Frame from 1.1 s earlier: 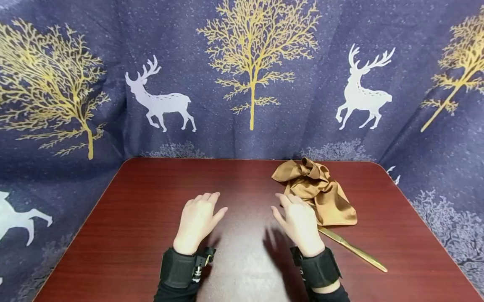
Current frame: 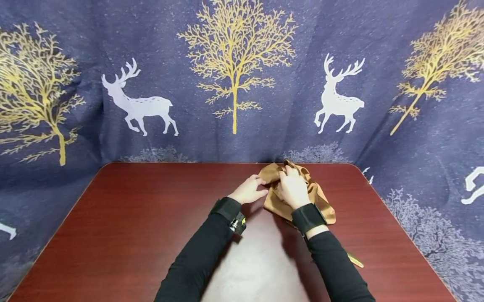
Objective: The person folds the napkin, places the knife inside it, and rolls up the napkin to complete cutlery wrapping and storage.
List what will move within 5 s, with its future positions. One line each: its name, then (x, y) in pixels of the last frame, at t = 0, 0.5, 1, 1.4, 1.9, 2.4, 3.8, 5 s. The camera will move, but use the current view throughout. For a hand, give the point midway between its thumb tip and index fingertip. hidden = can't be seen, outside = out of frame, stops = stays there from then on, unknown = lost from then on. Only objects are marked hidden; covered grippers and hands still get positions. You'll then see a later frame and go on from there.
golden-brown satin napkin: (306, 192) (306, 192) (286, 196) (276, 195) (262, 193) (252, 193) (248, 201) (253, 187)
left hand: (265, 188) (278, 185) (261, 175) (240, 165) (212, 159) (179, 168) (231, 181) (203, 148)
right hand: (279, 178) (281, 183) (284, 179) (282, 175) (278, 184) (288, 193) (273, 185) (326, 165)

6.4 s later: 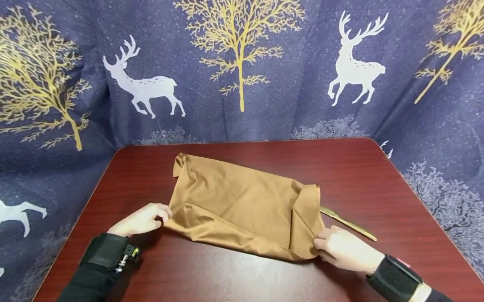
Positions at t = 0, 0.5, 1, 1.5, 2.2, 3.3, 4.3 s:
golden-brown satin napkin: (244, 208) (246, 210) (247, 210) (248, 208) (251, 187) (255, 199) (253, 199)
left hand: (159, 226) (167, 200) (180, 170) (184, 169) (171, 145) (167, 199) (178, 178)
right hand: (321, 255) (317, 215) (311, 184) (305, 179) (325, 154) (335, 202) (309, 181)

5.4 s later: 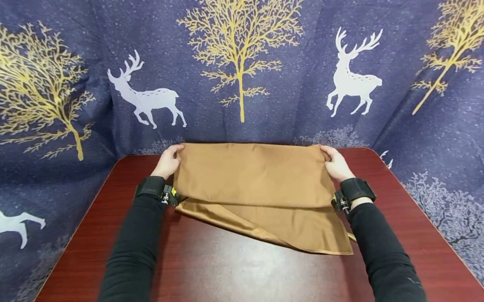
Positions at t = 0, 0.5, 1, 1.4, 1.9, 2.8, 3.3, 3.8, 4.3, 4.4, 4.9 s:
golden-brown satin napkin: (257, 195) (256, 202) (256, 202) (256, 200) (256, 197) (256, 195) (253, 195) (250, 205) (252, 213) stops
left hand: (181, 151) (181, 173) unknown
right hand: (325, 155) (319, 173) (316, 168) (313, 166) (304, 173) (313, 247) (333, 242) (347, 262) (347, 288) (345, 291) (337, 225)

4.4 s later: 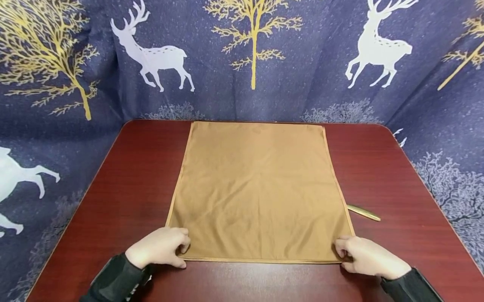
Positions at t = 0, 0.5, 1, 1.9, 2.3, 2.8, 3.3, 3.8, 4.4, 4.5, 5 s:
left hand: (179, 261) (181, 185) (188, 150) (198, 132) (197, 127) (196, 118) (192, 114) (201, 129) (194, 181) (187, 197) (165, 253)
right hand: (344, 260) (343, 200) (329, 163) (318, 143) (322, 137) (323, 127) (327, 127) (319, 132) (312, 173) (314, 182) (325, 202)

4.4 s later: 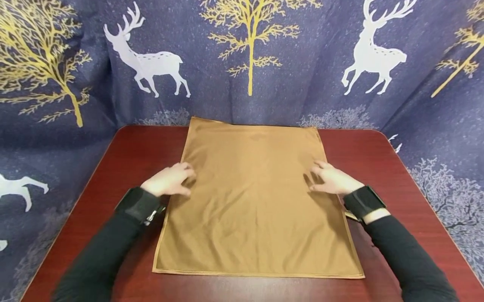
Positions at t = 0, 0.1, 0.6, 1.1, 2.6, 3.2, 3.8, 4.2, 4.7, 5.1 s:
golden-brown satin napkin: (255, 192) (255, 192) (255, 192) (257, 189) (264, 190) (267, 195) (281, 210) (287, 212) (288, 211) (286, 202)
left hand: (190, 188) (183, 206) (160, 265) (163, 257) (217, 204) (199, 206) (191, 206) (179, 207) (161, 215) (154, 223)
right hand: (310, 179) (312, 189) (323, 209) (324, 204) (226, 207) (254, 210) (330, 213) (383, 220) (400, 219) (360, 158)

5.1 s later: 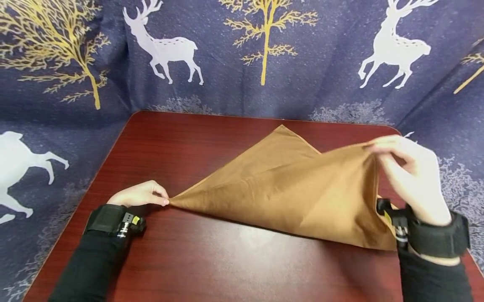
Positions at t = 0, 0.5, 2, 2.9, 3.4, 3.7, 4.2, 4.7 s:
golden-brown satin napkin: (295, 193) (284, 181) (276, 182) (279, 182) (280, 179) (281, 179) (273, 177) (266, 173)
left hand: (166, 205) (162, 210) (159, 209) (159, 208) (162, 207) (160, 206) (151, 202) (144, 199)
right hand: (374, 151) (323, 116) (284, 134) (311, 147) (359, 184) (381, 203) (373, 203) (371, 204)

